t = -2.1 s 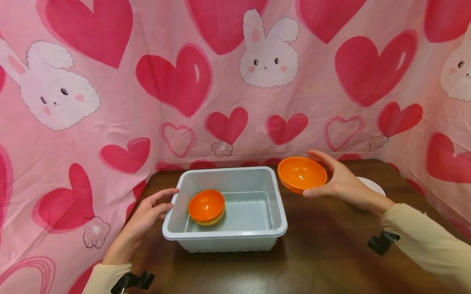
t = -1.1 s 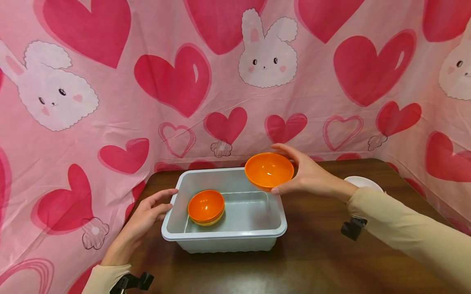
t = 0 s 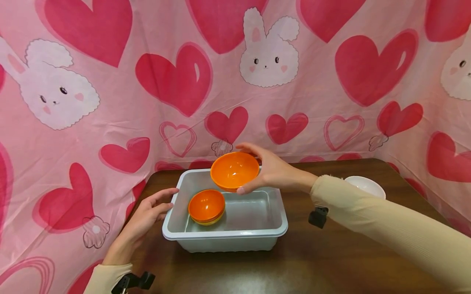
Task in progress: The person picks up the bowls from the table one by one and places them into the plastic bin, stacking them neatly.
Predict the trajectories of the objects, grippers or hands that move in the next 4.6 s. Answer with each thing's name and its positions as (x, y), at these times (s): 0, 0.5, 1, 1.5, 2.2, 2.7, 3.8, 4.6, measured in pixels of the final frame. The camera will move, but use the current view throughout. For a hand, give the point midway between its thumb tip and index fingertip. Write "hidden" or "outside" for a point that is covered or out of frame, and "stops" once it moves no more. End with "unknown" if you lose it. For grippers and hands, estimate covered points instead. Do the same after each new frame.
orange plastic bowl: (235, 171) (222, 173) (213, 173) (204, 174) (201, 181) (201, 188) (202, 199) (202, 201)
right hand: (235, 168) (221, 170) (212, 170) (203, 170) (200, 178) (201, 186) (202, 198) (203, 201)

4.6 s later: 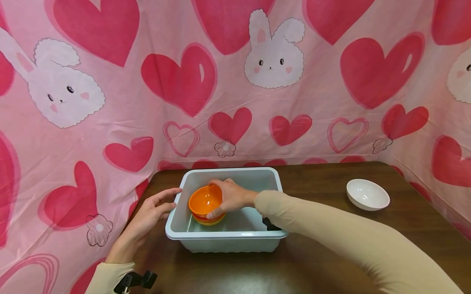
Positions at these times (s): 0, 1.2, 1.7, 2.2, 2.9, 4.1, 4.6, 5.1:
right hand: (207, 201) (206, 202) (206, 205) (207, 205) (208, 207) (211, 199) (213, 193) (223, 193)

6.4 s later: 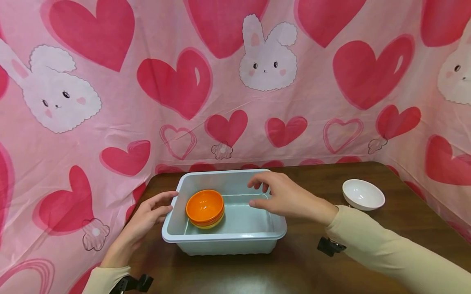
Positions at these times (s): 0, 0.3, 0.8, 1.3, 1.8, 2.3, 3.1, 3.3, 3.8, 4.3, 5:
right hand: (249, 198) (259, 203) (277, 209) (297, 211) (314, 212) (333, 208) (359, 205) (362, 204) (369, 201) (371, 197) (368, 197)

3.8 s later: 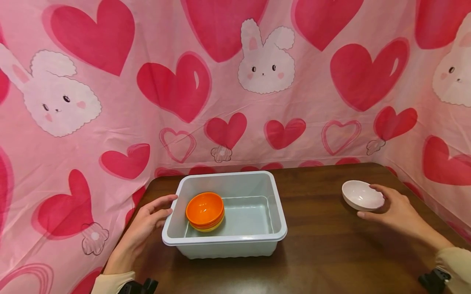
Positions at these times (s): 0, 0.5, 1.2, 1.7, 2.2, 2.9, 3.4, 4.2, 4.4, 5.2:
white plastic bowl: (363, 196) (363, 196) (363, 196) (361, 195) (361, 195) (362, 196) (362, 196) (353, 192) (350, 192) (336, 192)
right hand: (368, 201) (371, 198) (368, 198) (366, 197) (365, 196) (368, 196) (368, 195) (359, 190) (355, 190) (341, 191)

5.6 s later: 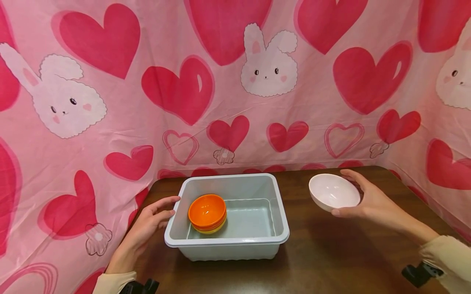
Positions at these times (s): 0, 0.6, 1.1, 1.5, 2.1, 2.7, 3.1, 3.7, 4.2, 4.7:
white plastic bowl: (334, 193) (324, 189) (314, 185) (301, 183) (286, 180) (273, 179) (265, 178) (252, 175) (239, 175) (226, 178)
right hand: (340, 192) (330, 187) (317, 183) (305, 180) (289, 179) (276, 177) (267, 177) (254, 174) (240, 174) (227, 176)

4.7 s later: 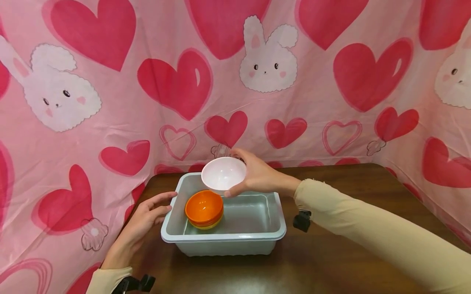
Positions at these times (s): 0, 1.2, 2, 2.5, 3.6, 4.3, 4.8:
white plastic bowl: (224, 175) (205, 178) (201, 187) (200, 193) (200, 200) (201, 203) (203, 203)
right hand: (225, 173) (206, 175) (203, 185) (201, 192) (202, 200) (203, 202) (204, 204)

